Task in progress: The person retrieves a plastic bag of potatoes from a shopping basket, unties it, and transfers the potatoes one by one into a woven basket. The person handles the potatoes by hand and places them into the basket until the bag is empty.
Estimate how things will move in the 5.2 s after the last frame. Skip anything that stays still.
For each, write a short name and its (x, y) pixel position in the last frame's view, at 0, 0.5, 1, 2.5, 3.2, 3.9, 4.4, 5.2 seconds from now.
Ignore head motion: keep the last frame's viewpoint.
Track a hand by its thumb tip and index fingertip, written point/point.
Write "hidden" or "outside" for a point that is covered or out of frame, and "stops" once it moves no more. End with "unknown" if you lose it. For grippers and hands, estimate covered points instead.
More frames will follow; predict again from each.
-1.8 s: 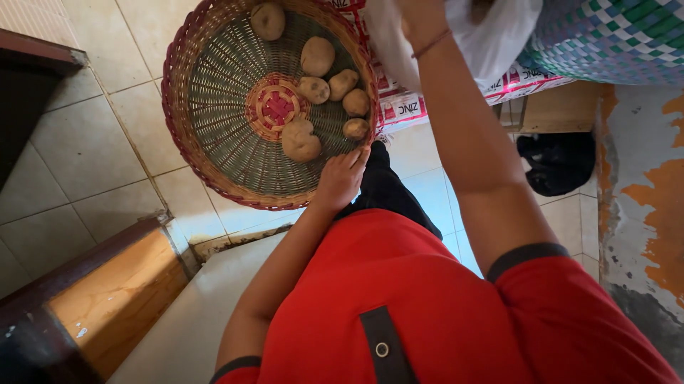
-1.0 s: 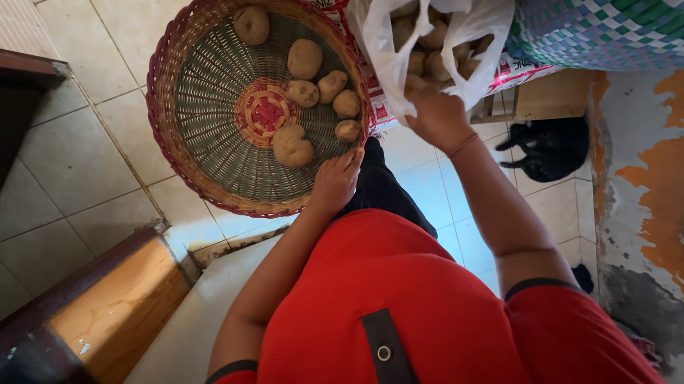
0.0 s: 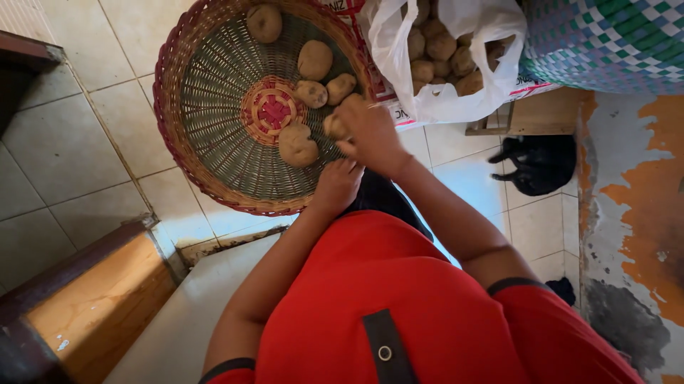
small potato with dark spot: (336, 126) (317, 120) stops
light oval potato: hidden hidden hidden hidden hidden (465, 70) (339, 129) (345, 123)
right hand: (338, 145)/(341, 115) (429, 72)/(431, 66) (416, 110)/(426, 88) (431, 54)/(428, 48) (470, 88)/(483, 73) (449, 85)/(483, 56) (339, 141)/(337, 112) (457, 69)/(481, 34)

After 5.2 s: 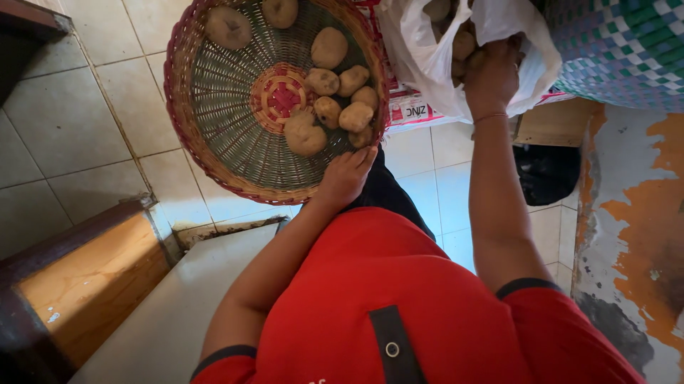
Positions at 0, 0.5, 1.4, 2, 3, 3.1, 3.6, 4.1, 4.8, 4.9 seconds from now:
small greenish potato: hidden (393, 89) (341, 92) stops
small round potato: hidden hidden hidden (382, 80) (254, 53) stops
lumpy light potato: hidden hidden hidden hidden hidden hidden (373, 77) (289, 45) stops
right hand: (472, 72)/(499, 38) (399, 96)/(405, 67) (454, 71)/(468, 28) (390, 89)/(385, 71) (452, 84)/(458, 59) (453, 78)/(462, 55) (397, 74)/(385, 72) (469, 65)/(476, 55) (468, 46)/(489, 37) (461, 61)/(477, 45)

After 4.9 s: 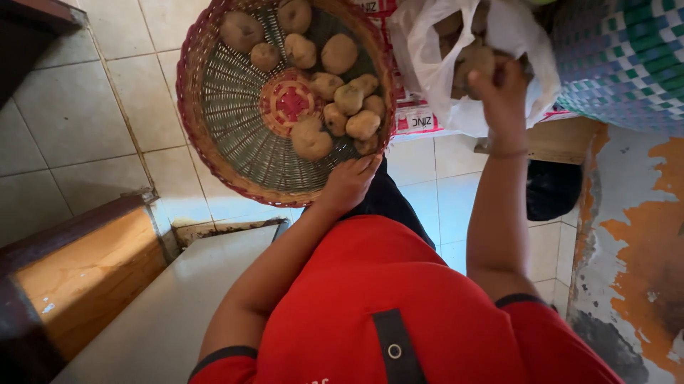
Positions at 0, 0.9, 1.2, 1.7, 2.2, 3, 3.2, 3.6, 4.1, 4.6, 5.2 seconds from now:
dark blemished potato: (476, 62) (214, 80) stops
oval potato with a cut: hidden hidden hidden hidden hidden (508, 82) (480, 81) (362, 106) (235, 71) stops
right hand: (469, 75)/(485, 61) (492, 85)/(501, 74) (480, 90)/(499, 86) (506, 81)/(502, 86) (498, 86)/(511, 80) (499, 94)/(525, 68) (488, 95)/(509, 69) (370, 122)/(379, 87) (473, 85)/(471, 76) (434, 66)/(445, 48) (453, 73)/(465, 55)

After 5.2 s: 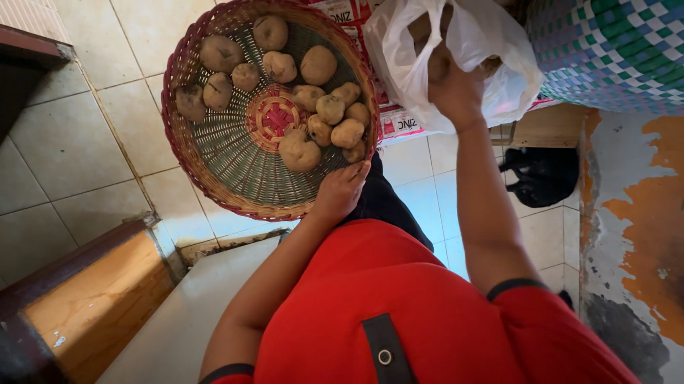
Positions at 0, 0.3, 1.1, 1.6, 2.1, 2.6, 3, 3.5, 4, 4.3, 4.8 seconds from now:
brown oval potato: (439, 66) (406, 97) (342, 67) stops
brown round potato: hidden hidden hidden (441, 78) (412, 103) (220, 139) stops
small oval potato: hidden hidden hidden hidden hidden hidden hidden (447, 83) (328, 126) (244, 96) (244, 96)
right hand: (432, 72)/(442, 53) (402, 115)/(413, 83) (463, 82)/(467, 75) (444, 107)/(446, 101) (397, 119)/(423, 89) (356, 143)/(363, 114) (451, 84)/(451, 80) (425, 97)/(448, 80) (323, 148)/(330, 112) (439, 75)/(441, 66) (403, 71)/(401, 55)

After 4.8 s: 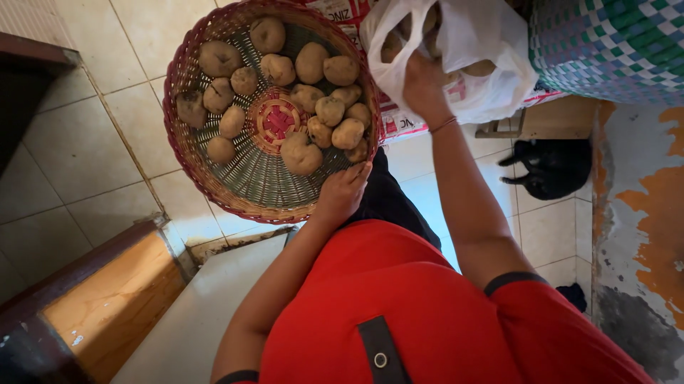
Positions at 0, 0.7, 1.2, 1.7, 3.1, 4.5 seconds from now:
white plastic bag: (451, 59) (451, 59) (451, 59) (441, 51) stops
cracked oval potato: hidden (419, 59) (320, 128) (254, 109) stops
right hand: (403, 72)/(400, 55) (407, 65)/(415, 47) (339, 133)/(342, 107) (439, 78)/(439, 71) (428, 65)/(421, 59) (393, 93)/(395, 66)

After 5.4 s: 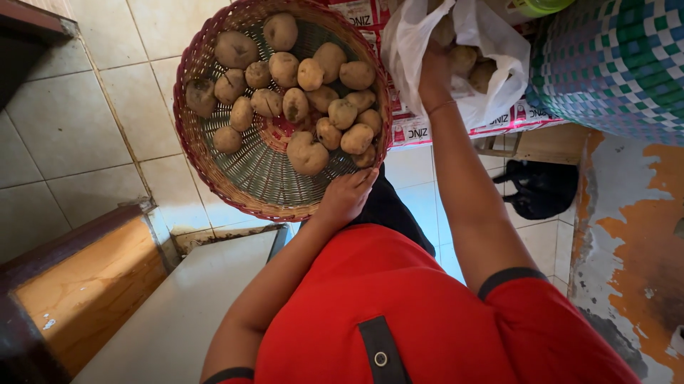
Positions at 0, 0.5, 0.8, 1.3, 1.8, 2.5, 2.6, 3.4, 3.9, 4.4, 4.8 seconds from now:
white plastic bag: (457, 60) (457, 60) (457, 60) (457, 60) (452, 57) (432, 68) (432, 70) (429, 73) (439, 81) stops
smooth oval potato: hidden hidden (440, 61) (328, 130) (225, 166) stops
right hand: (418, 51)/(421, 47) (416, 57)/(419, 46) (429, 82)/(450, 57) (366, 126)/(372, 99) (495, 74)/(547, 37) (496, 72)/(493, 63) (498, 75)/(495, 75) (396, 144)/(404, 128) (446, 115)/(463, 93) (444, 118)/(437, 100) (446, 118)/(438, 105)

